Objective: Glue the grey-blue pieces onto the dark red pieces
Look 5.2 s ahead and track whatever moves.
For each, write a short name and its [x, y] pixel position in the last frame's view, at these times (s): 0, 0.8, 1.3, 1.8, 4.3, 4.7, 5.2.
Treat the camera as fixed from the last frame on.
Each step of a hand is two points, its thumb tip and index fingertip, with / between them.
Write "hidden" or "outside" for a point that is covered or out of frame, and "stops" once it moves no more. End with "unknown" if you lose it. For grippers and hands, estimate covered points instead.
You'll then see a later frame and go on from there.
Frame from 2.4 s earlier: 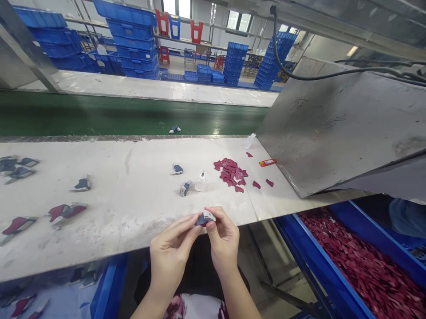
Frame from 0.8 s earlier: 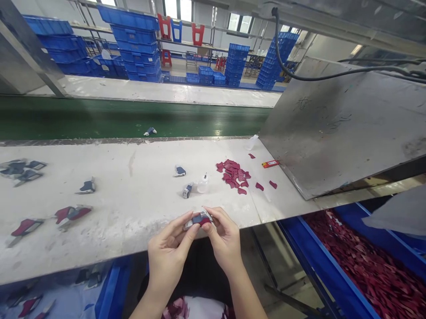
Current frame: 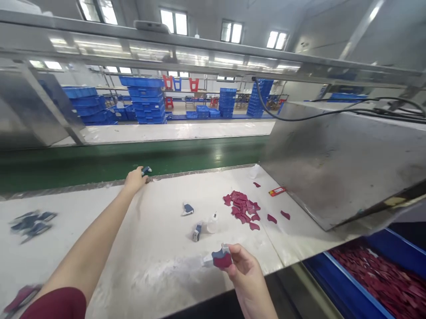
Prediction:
grey-blue piece with dark red panel: [220, 258] [221, 269] [217, 279] [219, 295] [122, 256] stops
grey-blue piece with white trim: [146, 171] [189, 235] stops
left hand: [151, 165]/[150, 169] [190, 263]/[192, 253] [220, 294]/[217, 283] [228, 302]/[224, 295] unknown
right hand: [229, 267]/[221, 249] [245, 270]/[227, 260] [220, 310]/[234, 268] [226, 296]/[232, 298] unknown

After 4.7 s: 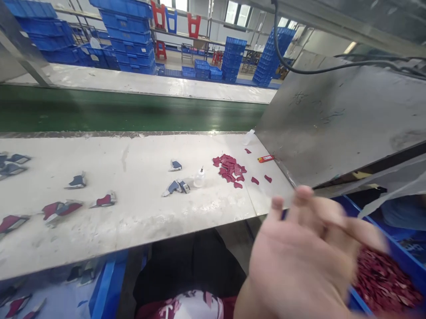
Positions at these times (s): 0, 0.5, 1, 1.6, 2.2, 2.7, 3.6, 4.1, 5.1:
grey-blue piece with white trim: [184, 187] [184, 187] [184, 187] [190, 204] [183, 202] [185, 204] stops
small clear glue bottle: [199, 179] [199, 179] [205, 176] [240, 202] [218, 209] [214, 204] [217, 205] [218, 206] [213, 206]
right hand: [265, 257]/[271, 212] [230, 196]/[227, 190] [195, 190]/[195, 174] [233, 196]/[234, 191] [208, 206]/[209, 200] [204, 201]/[204, 197] [208, 201]/[206, 199] [210, 204]/[208, 202] [205, 204]/[203, 203]

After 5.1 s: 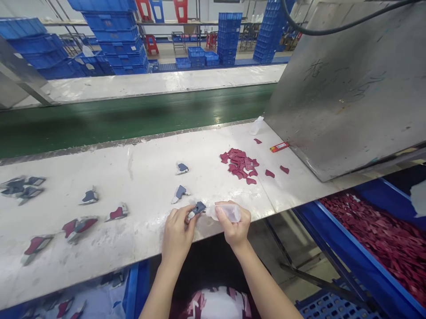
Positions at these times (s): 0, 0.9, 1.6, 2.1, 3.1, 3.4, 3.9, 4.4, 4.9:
grey-blue piece with white trim: [198, 209] [197, 210] [197, 209] [196, 209] [187, 206] [203, 209] [204, 213] stops
small clear glue bottle: [226, 213] [222, 212] [234, 210] [213, 177] [209, 179] stops
flat dark red piece: hidden hidden hidden hidden hidden [218, 207] [206, 217] stops
left hand: [196, 215]/[195, 208] [197, 215]/[195, 209] [197, 214]/[194, 209] [195, 214]/[193, 208] [188, 210]/[184, 202] [202, 216]/[196, 202] [203, 223]/[197, 208] stops
right hand: [217, 208]/[215, 207] [213, 208]/[211, 205] [227, 204]/[226, 199] [206, 180]/[213, 169] [243, 172]/[236, 173] [219, 204]/[222, 196] [208, 214]/[210, 214] [210, 213]/[212, 215] [213, 216]/[209, 212]

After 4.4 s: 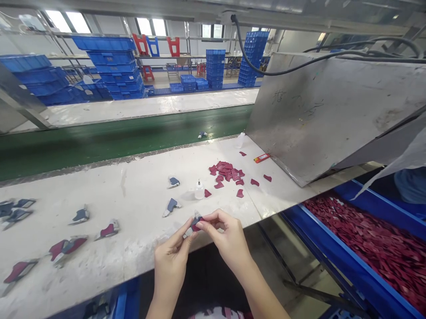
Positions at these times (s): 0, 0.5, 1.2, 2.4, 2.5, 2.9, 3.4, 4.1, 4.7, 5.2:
grey-blue piece with white trim: [195, 224] [192, 224] [205, 230] [201, 229] [199, 230] [191, 234] [190, 239] hidden hidden hidden
small clear glue bottle: [199, 191] [199, 191] [199, 191] [199, 191] [199, 191] [199, 191] [199, 191] [199, 191] [199, 191] [194, 199]
grey-blue piece with white trim: [202, 136] [202, 136] [202, 136] [202, 136] [202, 136] [202, 136] [202, 136] [202, 136] [128, 145] [157, 186]
flat dark red piece: [197, 227] [196, 227] [207, 236] hidden hidden [192, 229] [189, 236] hidden hidden hidden
left hand: [195, 233]/[190, 219] [193, 231]/[190, 220] [200, 243]/[202, 229] [195, 247]/[197, 235] [193, 247]/[195, 233] [187, 239]/[188, 230] [187, 241]/[189, 233] [99, 225]/[100, 212] [140, 150]/[135, 147] unknown
right hand: [199, 222]/[201, 224] [201, 225]/[198, 222] [213, 228]/[204, 224] [201, 231]/[195, 227] [199, 232]/[194, 228] [190, 243]/[195, 216] [187, 246]/[189, 236] [198, 218]/[195, 212] [194, 215]/[190, 198] [196, 212]/[195, 195]

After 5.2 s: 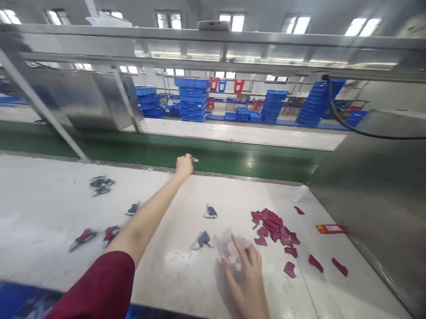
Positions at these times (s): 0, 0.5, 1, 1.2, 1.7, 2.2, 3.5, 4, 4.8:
small clear glue bottle: [232, 246] [287, 297] [270, 291] [267, 307] [251, 296] [254, 298] [254, 305] [249, 300] [246, 298]
grey-blue piece with white trim: [196, 207] [212, 287] [215, 273] [216, 272] stops
right hand: [227, 261]/[232, 240] [266, 272]/[287, 278] [257, 280]/[263, 272] [256, 290]/[258, 282] [242, 284]/[244, 277] [243, 283]/[244, 277] [242, 291]/[242, 285] [237, 288]/[239, 281] [234, 288]/[237, 279]

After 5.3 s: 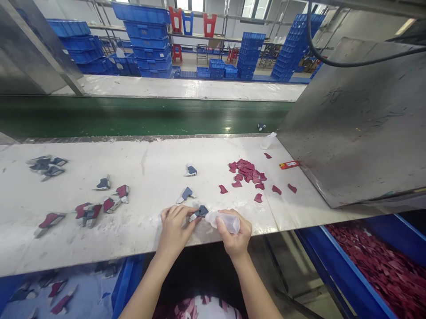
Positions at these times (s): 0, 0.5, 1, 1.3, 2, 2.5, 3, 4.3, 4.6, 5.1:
small clear glue bottle: [226, 222] [226, 175] [213, 173] stops
grey-blue piece with white trim: [200, 212] [198, 212] [195, 209] [194, 208] [206, 217] [210, 224] [209, 226] [216, 229] [212, 232] [193, 228]
flat dark red piece: [223, 189] [223, 189] [223, 188] [223, 187] [216, 219] [216, 228] [215, 227] [216, 238] [212, 241] [196, 232]
left hand: [198, 217]/[197, 213] [196, 214]/[196, 211] [193, 213]/[193, 208] [191, 212]/[189, 205] [202, 224]/[200, 211] [207, 235]/[204, 219] [207, 234]/[204, 222] [212, 238]/[210, 224] [208, 243]/[206, 228] [191, 236]/[190, 225]
right hand: [220, 218]/[219, 215] [217, 176]/[230, 172] [221, 189]/[223, 185] [223, 187]/[222, 187] [218, 221]/[217, 213] [217, 231]/[217, 226] [218, 238]/[214, 229] [223, 234]/[216, 222] [217, 235]/[212, 226] [193, 232]/[191, 221]

